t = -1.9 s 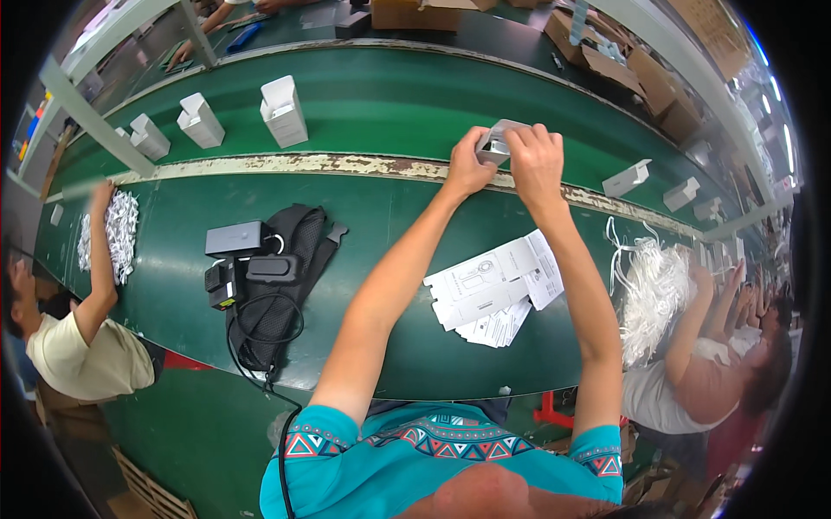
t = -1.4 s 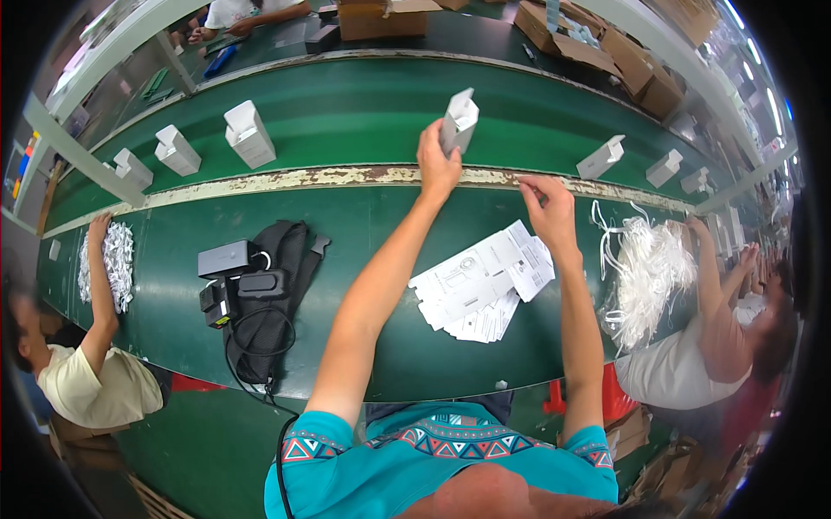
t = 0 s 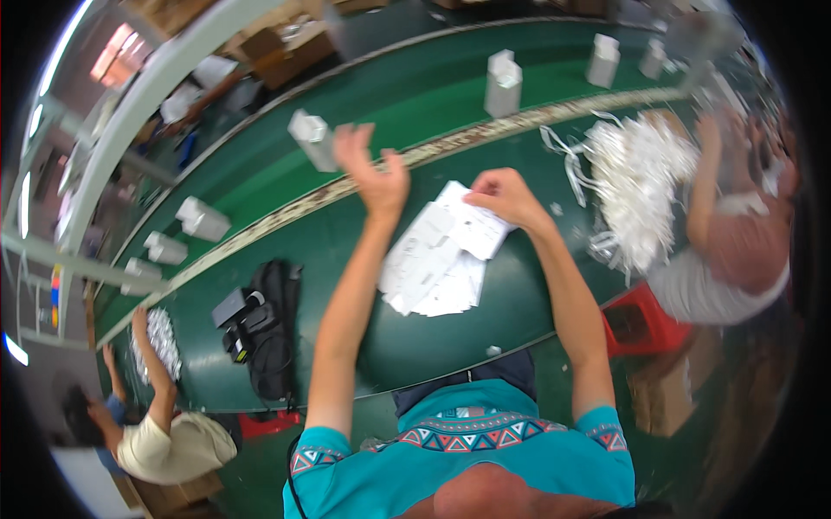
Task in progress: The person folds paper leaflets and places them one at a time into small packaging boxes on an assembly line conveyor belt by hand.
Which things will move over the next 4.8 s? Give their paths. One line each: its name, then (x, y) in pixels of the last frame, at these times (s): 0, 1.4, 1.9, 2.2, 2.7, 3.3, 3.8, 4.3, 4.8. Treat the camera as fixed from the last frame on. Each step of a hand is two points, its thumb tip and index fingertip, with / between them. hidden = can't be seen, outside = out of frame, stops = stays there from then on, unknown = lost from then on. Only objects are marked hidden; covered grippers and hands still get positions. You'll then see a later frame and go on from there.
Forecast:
white paper leaflet: hidden (461, 195) (466, 195) (465, 186) (450, 173) (455, 168) (457, 169) (428, 166) (414, 165)
white paper leaflet: hidden hidden hidden hidden (485, 170) (488, 166) (485, 163) (398, 98) hidden
left hand: (383, 154)/(365, 130) (443, 171)/(446, 166) (446, 171)/(447, 173) (453, 190)/(449, 190) (449, 178)/(439, 179) (449, 164)/(458, 164) (459, 164)/(459, 161) (409, 139)/(405, 113) (394, 143)/(396, 119)
right hand: (465, 201)/(474, 200) (472, 192)/(476, 180) (478, 188)/(481, 187) (478, 181)/(479, 179) (494, 163)/(493, 161) (495, 164)/(482, 154) (496, 158)/(494, 154) (412, 95)/(405, 90) (408, 117)/(397, 116)

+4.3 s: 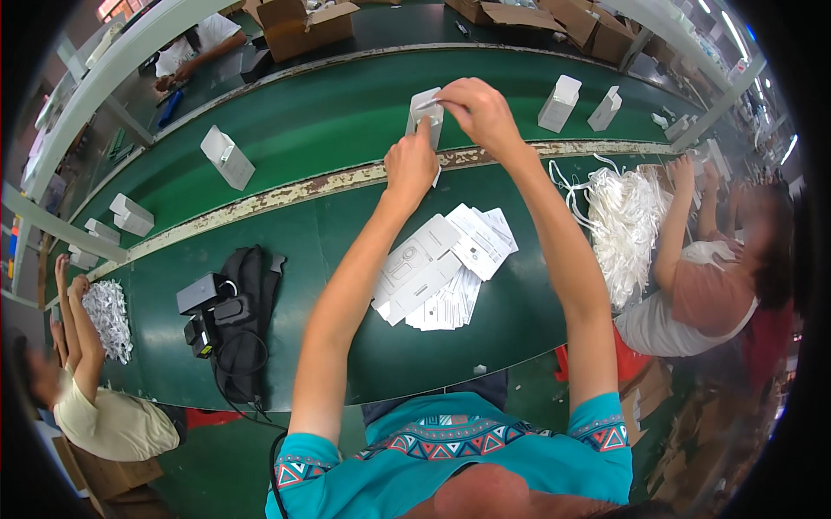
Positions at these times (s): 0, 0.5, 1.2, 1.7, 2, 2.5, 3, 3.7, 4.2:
white paper leaflet: (436, 176) (423, 173) (473, 192) (485, 189) (490, 183) (482, 195) (484, 181) (497, 78) (480, 82)
left hand: (423, 146)/(425, 119) (408, 147)/(415, 123) (478, 187)/(475, 166) (481, 184)/(479, 184) (474, 182)/(474, 188) (468, 177)/(478, 180) (464, 177)/(467, 169) (410, 160)/(412, 159) (412, 161)/(413, 160)
right hand: (446, 103)/(441, 97) (428, 124)/(417, 120) (484, 193)/(487, 180) (496, 193)/(491, 182) (498, 194)/(494, 184) (501, 196)/(487, 181) (500, 181)/(497, 174) (512, 84)/(506, 77) (494, 86)/(488, 83)

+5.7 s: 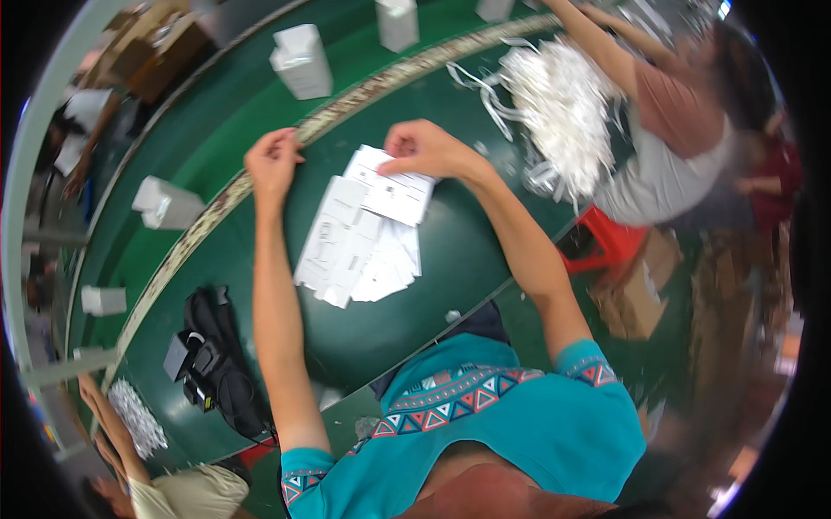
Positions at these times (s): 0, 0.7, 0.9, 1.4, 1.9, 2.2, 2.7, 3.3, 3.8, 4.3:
white paper leaflet: (373, 169) (381, 128) (391, 110) (392, 102) (393, 119) (376, 132) (375, 140) (369, 140) (368, 137) (381, 123)
left hand: (289, 135)/(291, 130) (284, 140)/(285, 135) (287, 137)/(289, 132) (284, 134)/(286, 129) (366, 133)/(371, 121) (357, 131)/(365, 132) (346, 123)/(366, 126) (362, 138)/(363, 130) (354, 135)/(356, 130) (356, 124)/(358, 114)
right hand: (380, 171)/(391, 162) (385, 128)/(385, 137) (394, 119)/(386, 115) (395, 110)/(388, 111) (398, 120)/(392, 119) (394, 124)/(378, 112) (402, 132)/(374, 125) (381, 130)/(375, 130) (380, 127)/(374, 126) (406, 116)/(403, 108)

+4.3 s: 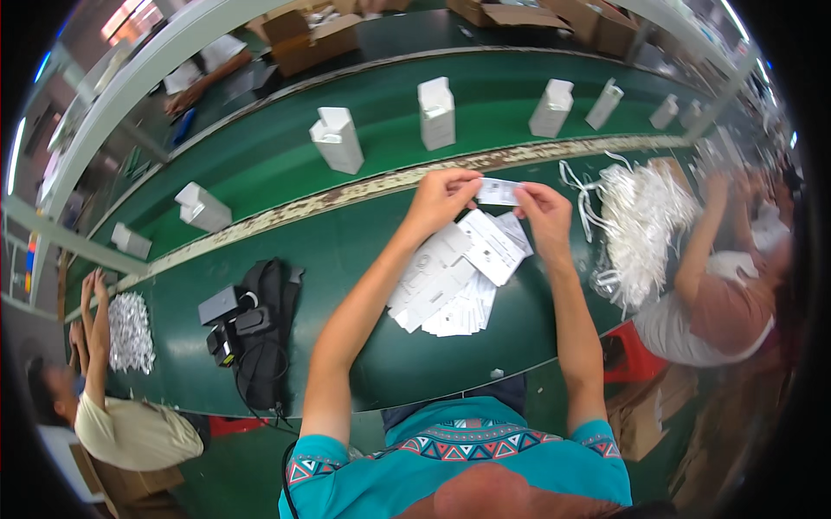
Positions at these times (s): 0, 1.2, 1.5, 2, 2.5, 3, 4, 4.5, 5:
white paper leaflet: hidden hidden hidden (470, 225) (476, 223) (486, 209) (505, 186) (471, 97) (449, 115)
left hand: (478, 185)/(481, 177) (416, 136)/(417, 126) (399, 141)/(395, 120) (433, 137)/(433, 122) (461, 146)/(462, 136) (469, 154)/(469, 150) (495, 180)/(496, 174) (456, 137)/(455, 115) (439, 144)/(439, 120)
right hand: (518, 194)/(517, 186) (426, 116)/(418, 112) (463, 166)/(467, 164) (474, 232)/(487, 224) (479, 227)/(489, 226) (496, 211)/(497, 214) (525, 189)/(521, 173) (488, 101)/(482, 93) (467, 124)/(461, 117)

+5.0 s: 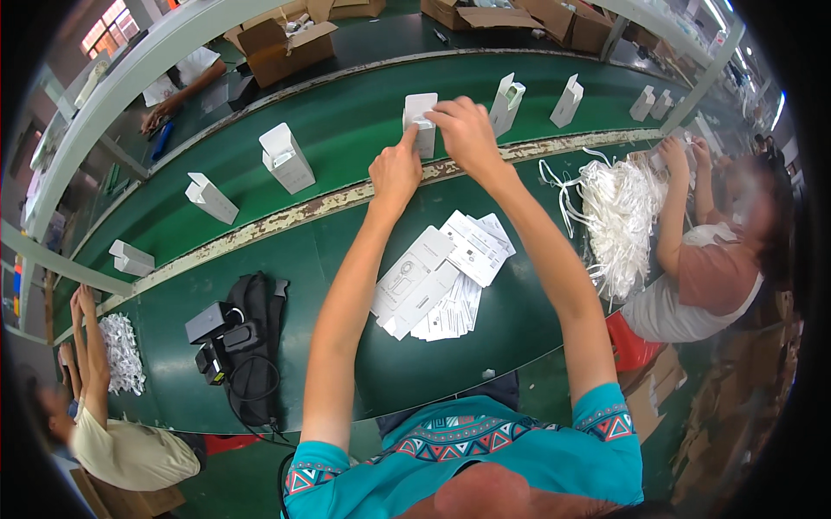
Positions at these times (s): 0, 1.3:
left hand: (414, 151)/(413, 128) (469, 195)/(468, 190)
right hand: (441, 130)/(435, 123) (491, 192)/(485, 182)

